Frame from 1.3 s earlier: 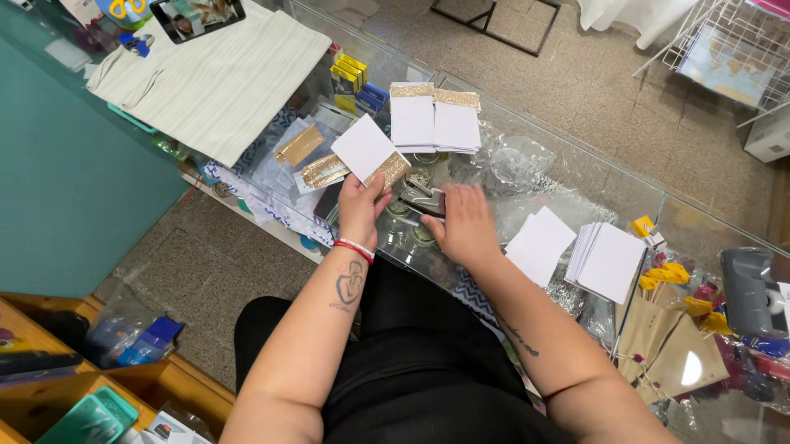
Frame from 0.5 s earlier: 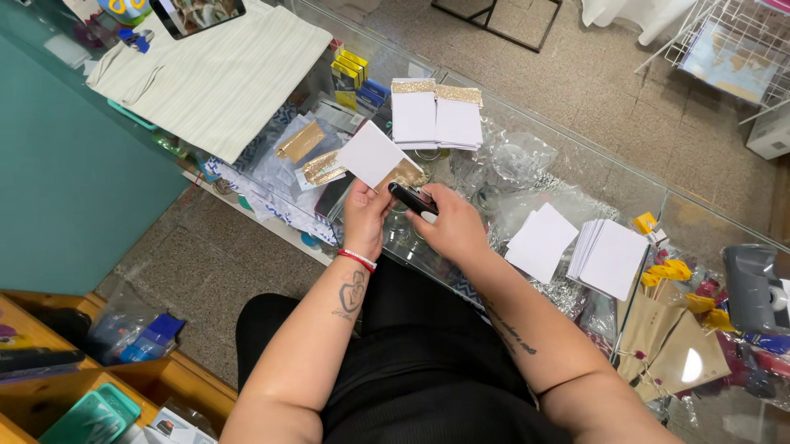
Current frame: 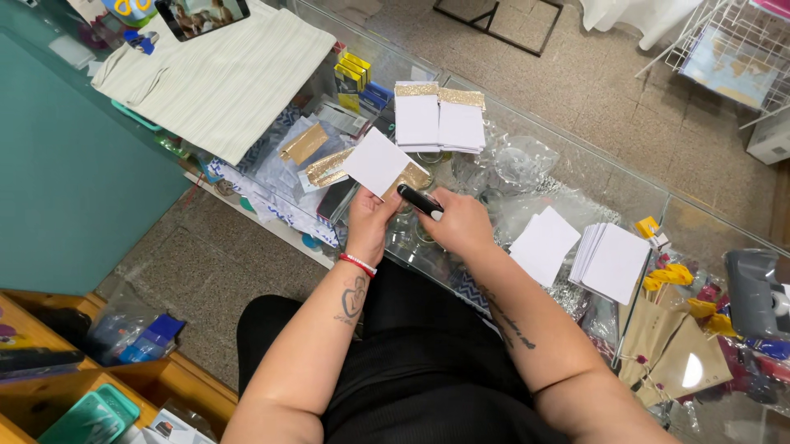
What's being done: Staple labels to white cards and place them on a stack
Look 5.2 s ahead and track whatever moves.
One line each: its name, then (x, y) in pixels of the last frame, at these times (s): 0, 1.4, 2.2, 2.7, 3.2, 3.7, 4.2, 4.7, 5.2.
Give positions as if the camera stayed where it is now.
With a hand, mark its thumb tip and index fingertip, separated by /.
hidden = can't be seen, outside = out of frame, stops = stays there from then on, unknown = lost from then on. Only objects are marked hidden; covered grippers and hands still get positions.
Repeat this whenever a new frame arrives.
black and silver stapler: (420, 202) (429, 213) (423, 219) (451, 220) (451, 220) (451, 220) (451, 220) (452, 217) (465, 202)
white cards with gold label: (385, 166) (383, 154) (406, 170) (432, 206) (462, 136) (466, 116) stops
left hand: (402, 189)/(391, 182) (393, 187)/(392, 196) (408, 193)/(406, 195) (415, 223)/(407, 231) (412, 205)/(402, 173) (413, 209)/(405, 177) (414, 211)/(412, 184) (432, 228)/(436, 209) (436, 219)/(435, 211)
right hand: (419, 215)/(435, 213) (433, 238)/(446, 207) (420, 242)/(438, 205) (441, 182)/(439, 169) (486, 133)/(481, 120) (474, 136)/(490, 125) (460, 144)/(486, 126) (474, 181)/(475, 155) (541, 240)/(568, 197)

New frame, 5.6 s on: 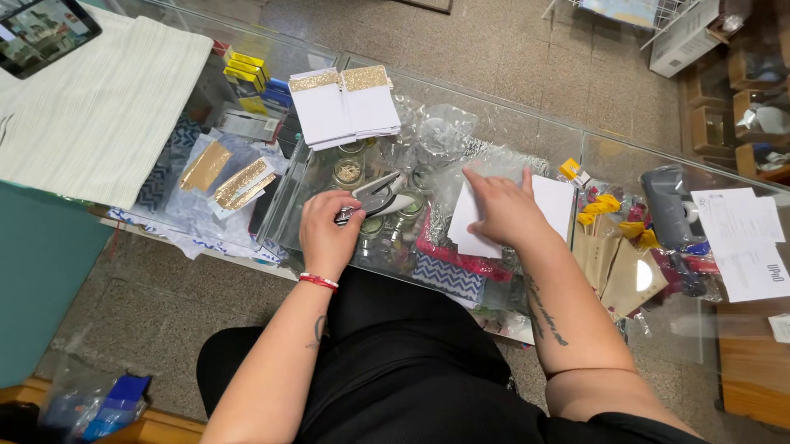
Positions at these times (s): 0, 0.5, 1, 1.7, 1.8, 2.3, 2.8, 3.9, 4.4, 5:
black and silver stapler: (374, 199) (375, 202) (380, 205) (338, 213) stops
small bunch of white cards: (474, 218) (476, 223) (418, 238) (390, 244) (387, 245) (368, 240) (367, 229) (355, 233) (368, 231) (373, 226)
left hand: (362, 215)/(358, 209) (362, 216)/(359, 211) (402, 234)/(386, 204) (399, 240)/(400, 219) (401, 238)/(401, 218) (397, 230)/(392, 215) (390, 227)/(388, 214) stops
right hand: (470, 232)/(469, 174) (473, 232)/(477, 178) (422, 214)/(418, 208) (402, 238)/(410, 193) (398, 242)/(405, 193) (388, 236)/(384, 195) (393, 227)/(377, 212) (394, 229)/(372, 220) (401, 218)/(393, 217) (480, 213)/(483, 200)

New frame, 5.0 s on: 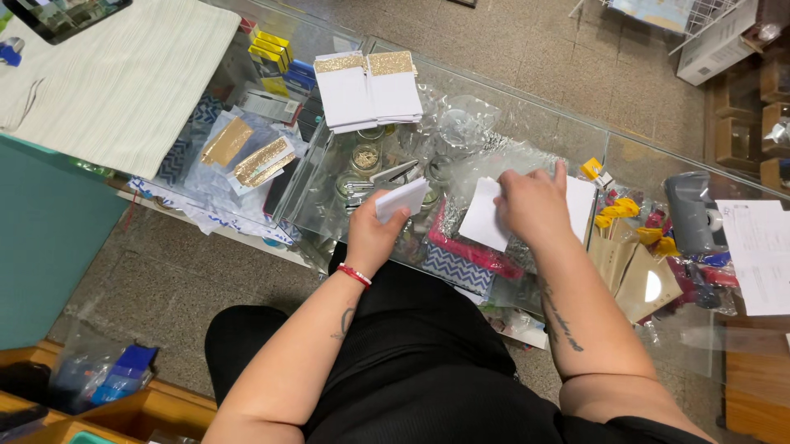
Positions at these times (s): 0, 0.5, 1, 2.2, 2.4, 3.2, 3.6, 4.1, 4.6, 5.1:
black and silver stapler: (383, 180) (383, 180) (383, 180) (383, 180) (383, 180) (383, 180) (383, 180) (383, 180) (383, 180) (358, 176)
small bunch of white cards: (401, 200) (402, 202) (383, 200) (365, 187) (363, 188) (368, 196) (368, 197) (372, 202) (371, 167) (365, 165)
gold glitter label: (227, 142) (227, 142) (227, 142) (224, 131) (220, 112) (362, 168) (357, 171) (359, 176) (349, 189) (356, 194)
left hand: (405, 212)/(402, 200) (405, 213)/(403, 201) (375, 212)/(384, 196) (218, 144)/(213, 142) (216, 129)/(212, 126) (345, 174)/(345, 166) (344, 176)/(343, 174) (356, 185)/(349, 190) (356, 183)/(346, 174) (354, 188)/(352, 186)
right hand: (499, 204)/(503, 192) (438, 207)/(436, 163) (394, 207)/(383, 190) (380, 186)/(377, 189) (378, 188)/(373, 187) (378, 187)/(373, 187) (379, 188)/(371, 183) (375, 195)/(368, 182) (377, 187)/(376, 186) (389, 177)/(384, 175)

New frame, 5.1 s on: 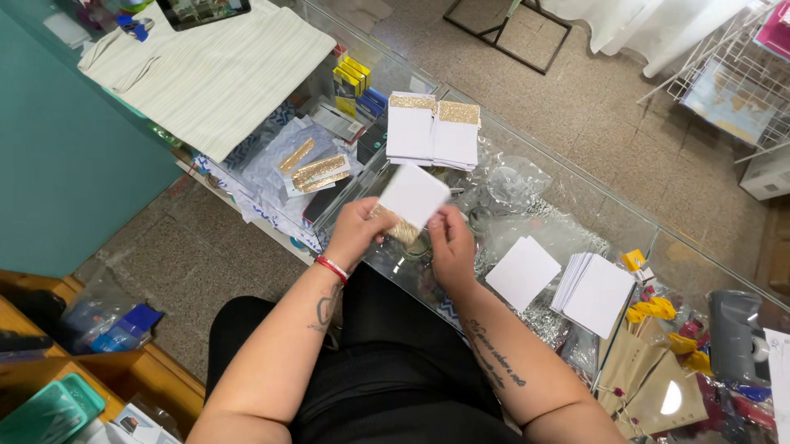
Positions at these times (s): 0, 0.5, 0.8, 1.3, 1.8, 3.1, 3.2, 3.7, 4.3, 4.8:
black and silver stapler: (419, 204) (403, 207) (392, 214) (385, 220) (399, 217) (398, 212) (399, 211) (397, 221) (426, 221) (426, 221)
small bunch of white cards: (411, 201) (354, 174) (349, 172) (363, 175) (373, 175) (358, 164) (360, 162) (377, 173) (412, 212) (410, 215)
gold glitter label: (396, 226) (379, 193) (374, 187) (388, 195) (392, 197) (380, 184) (380, 184) (390, 197) (398, 237) (383, 219)
left hand: (395, 219)/(393, 217) (367, 197)/(358, 188) (362, 192)/(354, 183) (376, 198)/(368, 187) (387, 212)/(378, 196) (365, 198)/(368, 196) (366, 198)/(368, 197) (381, 205)/(378, 195) (396, 238)/(393, 230) (382, 212)/(384, 210)
right hand: (431, 218)/(426, 214) (407, 222)/(428, 184) (395, 232)/(419, 204) (387, 230)/(406, 212) (403, 227)/(420, 222) (395, 236)/(417, 203) (396, 235)/(417, 202) (390, 239)/(417, 205) (423, 196)/(424, 177) (433, 207)/(430, 193)

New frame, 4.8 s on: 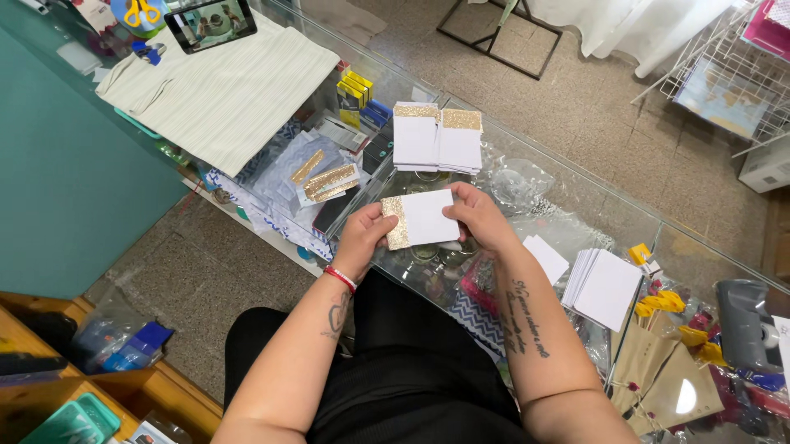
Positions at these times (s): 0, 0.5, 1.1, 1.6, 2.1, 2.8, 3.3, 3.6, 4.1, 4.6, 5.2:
small bunch of white cards: (420, 218) (455, 146) (460, 138) stops
small bunch of white cards: (547, 259) (547, 259) (547, 259) (547, 259) (526, 268) (485, 244) (481, 240) (485, 244) (487, 240) (489, 240) (468, 240)
thick stack of white cards: (602, 287) (602, 287) (602, 287) (602, 287) (602, 287) (602, 287) (602, 287) (603, 284) (603, 281) (559, 254) (516, 225)
gold glitter label: (394, 223) (450, 125) (459, 119) stops
left hand: (393, 217)/(394, 215) (396, 213)/(402, 206) (403, 223)/(407, 218) (421, 246)/(429, 241) (425, 252)/(435, 241) (452, 253)/(455, 235) (454, 255)/(452, 246) stops
right hand: (442, 209)/(439, 197) (468, 171)/(474, 152) (450, 158)/(464, 147) (537, 262)/(547, 228) (516, 274)/(525, 249) (458, 268)/(499, 218) (503, 270)/(499, 236) (610, 281)/(606, 252) (597, 284)/(629, 247) (540, 252)/(574, 230) (490, 240)/(533, 199)

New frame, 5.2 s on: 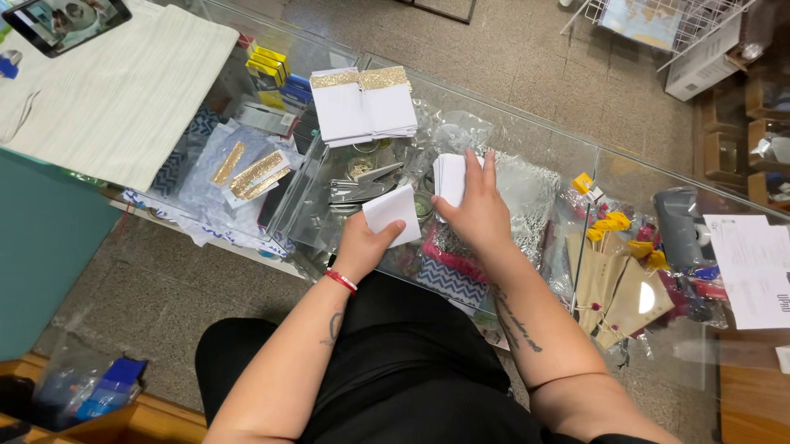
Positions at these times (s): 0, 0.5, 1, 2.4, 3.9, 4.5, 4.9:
small bunch of white cards: (391, 215) (389, 213) (386, 212) (358, 211) (356, 206) (354, 210) (352, 212)
left hand: (404, 223)/(394, 218) (402, 219)/(388, 213) (398, 214)/(385, 203) (356, 221)/(364, 204) (266, 186)/(249, 157) (260, 179)/(256, 169) (264, 179)/(252, 161)
right hand: (433, 203)/(469, 152) (450, 195)/(479, 149) (457, 191)/(483, 145) (375, 209)/(362, 202) (372, 207)/(363, 193) (369, 206)/(357, 198) (367, 207)/(357, 199)

